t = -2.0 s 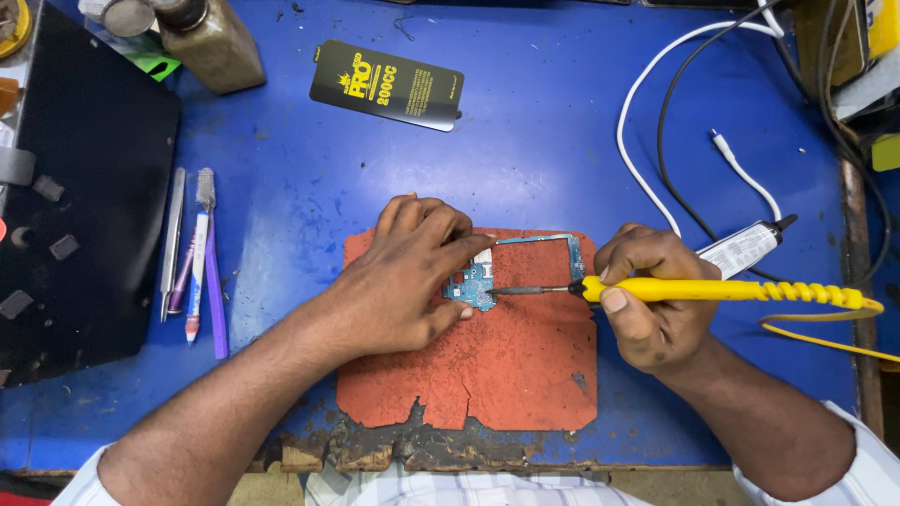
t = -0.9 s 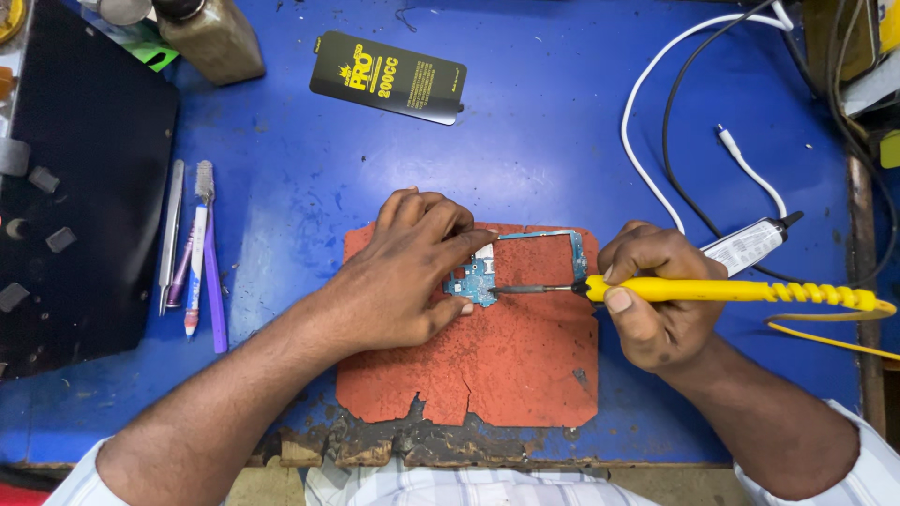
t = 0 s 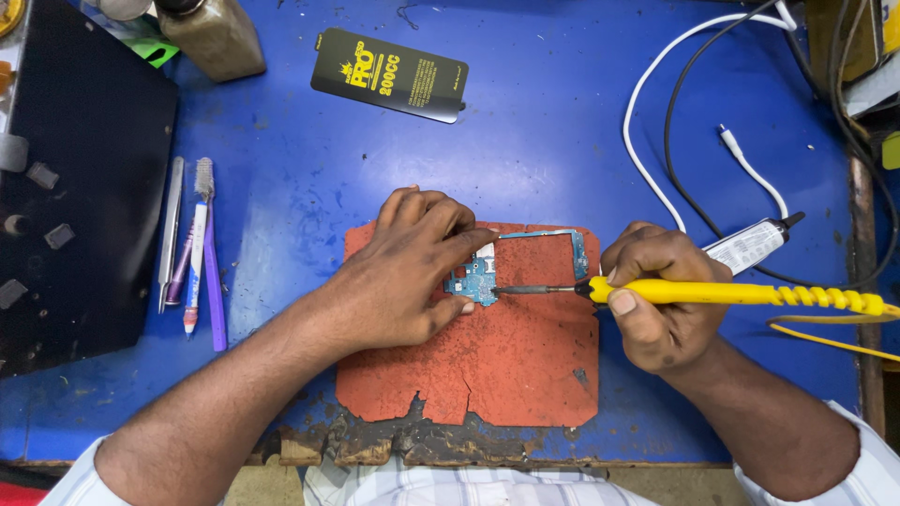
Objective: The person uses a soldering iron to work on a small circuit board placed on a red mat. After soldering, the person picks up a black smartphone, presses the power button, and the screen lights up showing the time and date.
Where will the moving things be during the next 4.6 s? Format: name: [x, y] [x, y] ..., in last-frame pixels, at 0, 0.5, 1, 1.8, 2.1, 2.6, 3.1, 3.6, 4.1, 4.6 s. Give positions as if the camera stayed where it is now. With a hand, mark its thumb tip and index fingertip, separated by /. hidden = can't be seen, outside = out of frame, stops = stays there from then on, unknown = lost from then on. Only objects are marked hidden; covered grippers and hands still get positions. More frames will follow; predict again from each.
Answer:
yellow soldering iron: [692, 292] [691, 293] [688, 295] [680, 295] [681, 292] [686, 293] [684, 295] [678, 295] [673, 294] [670, 293]
right hand: [616, 283]/[625, 276] [614, 288]/[623, 277] [614, 287]/[622, 281] [607, 289]/[613, 279] [606, 288]/[613, 277] [612, 286]/[618, 276] [606, 287]/[616, 278] [605, 290]/[611, 278] stops

